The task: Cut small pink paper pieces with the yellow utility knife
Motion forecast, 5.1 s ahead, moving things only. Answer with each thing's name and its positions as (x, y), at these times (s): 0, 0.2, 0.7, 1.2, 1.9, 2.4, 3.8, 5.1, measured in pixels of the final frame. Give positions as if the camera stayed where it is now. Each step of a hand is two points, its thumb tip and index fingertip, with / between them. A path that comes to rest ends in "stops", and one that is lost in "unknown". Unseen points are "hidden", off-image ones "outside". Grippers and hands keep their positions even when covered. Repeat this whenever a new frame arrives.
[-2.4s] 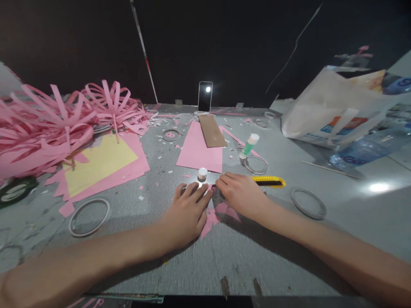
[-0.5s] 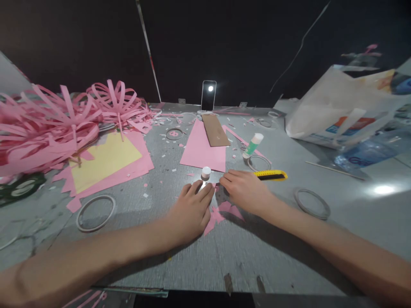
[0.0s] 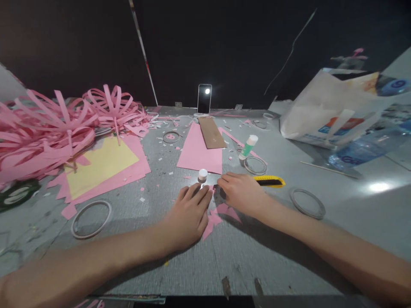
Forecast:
yellow utility knife: (260, 180) (262, 182) (260, 186) (259, 185) (251, 181) (257, 182) (254, 181) (252, 180)
tiny pink paper cutout: (212, 188) (212, 190) (212, 189) (211, 190) (211, 190) (211, 189) (204, 188) (195, 181)
left hand: (206, 210)/(214, 193) (206, 211)/(215, 195) (206, 212)/(214, 195) (206, 213)/(214, 195) (206, 212)/(214, 198) (206, 212)/(214, 195) (202, 187)/(205, 190) (202, 192)/(199, 189)
right hand: (228, 189)/(223, 191) (227, 189)/(223, 191) (223, 190)/(223, 193) (218, 184)/(220, 187) (222, 189)/(215, 190) (224, 181)/(218, 178) (215, 179)/(214, 180) (219, 185)/(213, 182)

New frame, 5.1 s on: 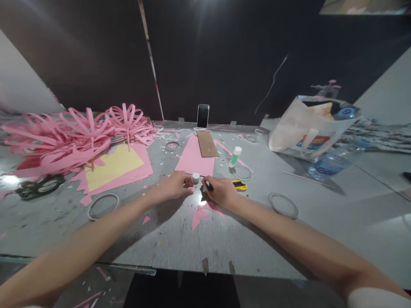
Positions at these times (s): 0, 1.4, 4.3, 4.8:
left hand: (193, 191)/(191, 189) (189, 166)/(192, 167) unknown

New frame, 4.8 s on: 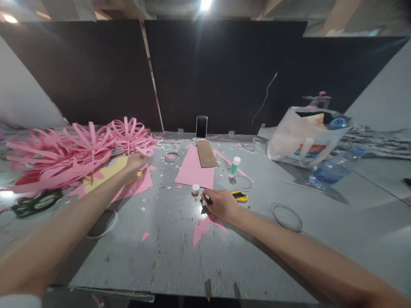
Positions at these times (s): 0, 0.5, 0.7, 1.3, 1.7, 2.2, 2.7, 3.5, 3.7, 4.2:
yellow utility knife: (237, 196) (237, 196) (237, 195) (235, 195) (234, 194) (231, 193) (229, 194) (229, 193) (230, 193) (219, 188)
small white cap: (195, 189) (195, 189) (195, 189) (197, 190) (198, 190) (197, 195) (194, 201) (193, 200) (194, 199) hidden
pink paper scrap with round hole: hidden (147, 150) (151, 151) (186, 189) (186, 191) (190, 210) stops
right hand: (207, 201)/(204, 199) (208, 201)/(204, 201) (203, 195)/(199, 187) (204, 200)/(199, 193) (205, 196)/(200, 191) (207, 199)/(195, 192) (204, 203)/(192, 199) (202, 205)/(193, 202) (206, 205)/(196, 198) (216, 186)/(218, 197)

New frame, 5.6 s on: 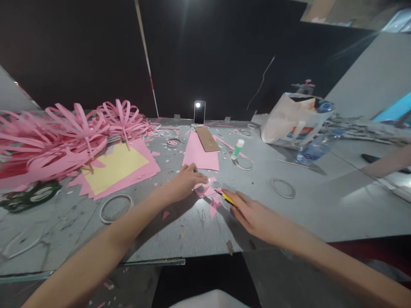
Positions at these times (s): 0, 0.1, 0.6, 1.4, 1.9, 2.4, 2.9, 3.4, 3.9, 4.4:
yellow utility knife: (229, 199) (227, 202) (218, 200) (217, 201) (223, 207) (233, 214) (224, 185) (230, 184) (244, 189) (221, 191)
right hand: (235, 209)/(219, 192) (235, 212)/(218, 195) (229, 214)/(210, 191) (227, 217)/(210, 192) (235, 229)/(215, 201) (243, 224)/(228, 206) (234, 188)/(221, 185) (238, 184)/(227, 183) (252, 192)/(240, 188) (223, 195)/(217, 184)

